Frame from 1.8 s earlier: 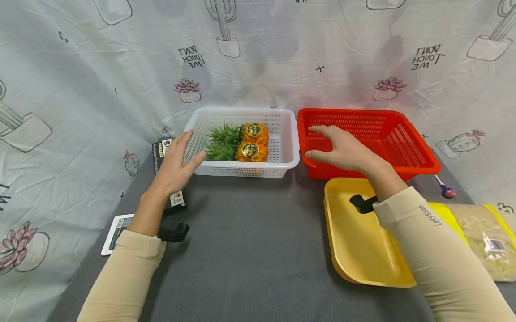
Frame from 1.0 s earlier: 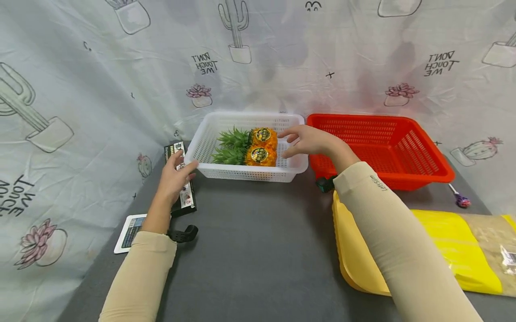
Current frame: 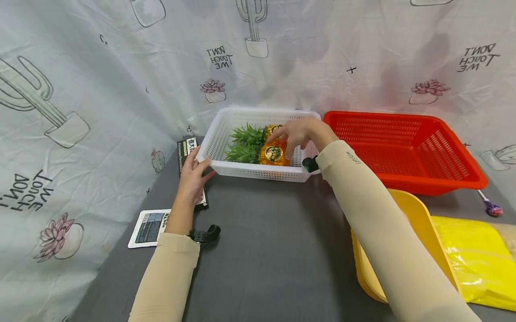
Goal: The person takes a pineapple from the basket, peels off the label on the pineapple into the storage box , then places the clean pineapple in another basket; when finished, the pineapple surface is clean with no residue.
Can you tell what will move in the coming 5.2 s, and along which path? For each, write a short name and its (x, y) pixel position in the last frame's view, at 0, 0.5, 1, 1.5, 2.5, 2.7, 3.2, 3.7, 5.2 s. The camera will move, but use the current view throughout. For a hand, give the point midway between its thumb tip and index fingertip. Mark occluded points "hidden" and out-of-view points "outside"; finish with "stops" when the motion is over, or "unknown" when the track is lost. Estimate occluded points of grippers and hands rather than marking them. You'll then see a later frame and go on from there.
pineapple with green crown: (267, 155) (267, 155) (266, 154) (265, 154) (271, 146) (273, 144) (279, 142) (291, 166) (303, 215)
round black and yellow label: (273, 153) (272, 153) (272, 153) (272, 153) (282, 136) (286, 132) (296, 130) (309, 155) (314, 205)
right hand: (274, 150) (272, 152) (272, 153) (273, 153) (281, 139) (285, 136) (295, 134) (306, 156) (313, 207)

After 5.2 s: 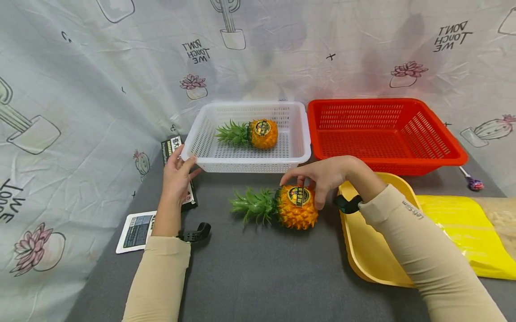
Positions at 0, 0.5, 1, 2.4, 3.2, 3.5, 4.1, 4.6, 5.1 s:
round black and yellow label: (299, 196) (300, 197) (300, 196) (300, 196) (300, 199) (300, 199) (301, 196) (308, 193) (325, 191)
left hand: (186, 149) (179, 146) (233, 156) (287, 202) stops
right hand: (298, 198) (299, 198) (300, 198) (301, 187) (300, 193) (300, 193) (299, 187) (307, 185) (324, 183)

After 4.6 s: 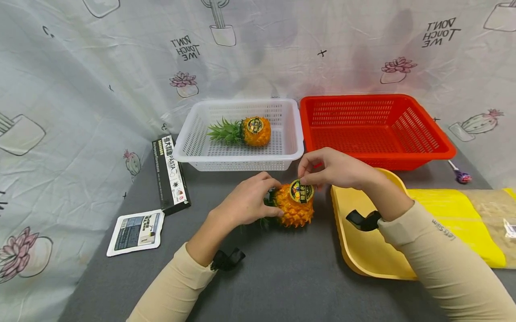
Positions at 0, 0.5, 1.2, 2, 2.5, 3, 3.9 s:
round black and yellow label: (302, 191) (318, 188) (336, 189) (349, 193) (347, 200) (347, 202) (347, 204)
right hand: (300, 182) (317, 180) (336, 181) (348, 186) (345, 192) (345, 194) (345, 190)

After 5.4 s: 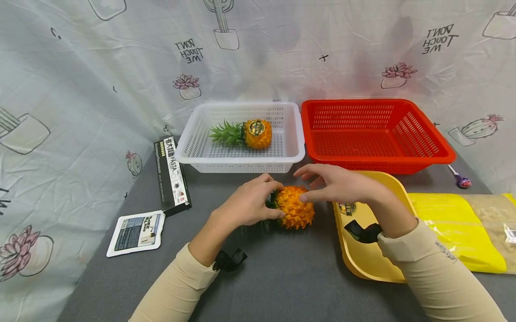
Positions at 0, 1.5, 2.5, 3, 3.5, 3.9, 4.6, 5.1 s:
pineapple with green crown: (285, 207) (284, 205) (284, 205) (288, 202) (301, 198) (313, 190) (330, 169) (350, 149)
left hand: (283, 203) (282, 203) (281, 202) (279, 196) (248, 165) (230, 158) stops
right hand: (297, 189) (288, 206) (289, 207) (297, 202) (313, 197) (324, 188) (344, 169) (364, 146)

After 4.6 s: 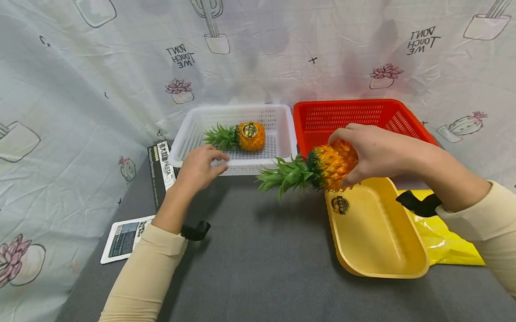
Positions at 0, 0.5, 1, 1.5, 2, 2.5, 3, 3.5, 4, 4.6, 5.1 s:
pineapple with green crown: (321, 168) (339, 147) (355, 125) (360, 119) (358, 117) (359, 120) (352, 123) (352, 121) (352, 125) stops
right hand: (334, 167) (353, 145) (371, 123) (377, 116) (374, 117) (374, 119) (367, 120) (365, 119) unknown

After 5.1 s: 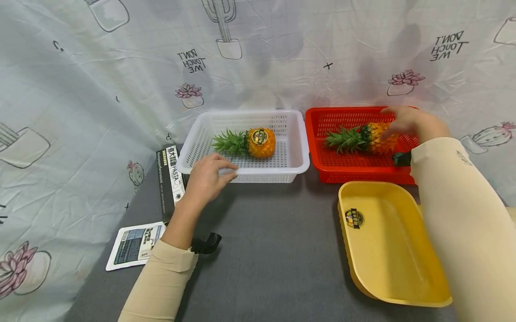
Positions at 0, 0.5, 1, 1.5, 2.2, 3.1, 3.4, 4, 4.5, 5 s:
right hand: (379, 123) (363, 111) (353, 100) (326, 108) (295, 116) (276, 118) (268, 123) (262, 137) stops

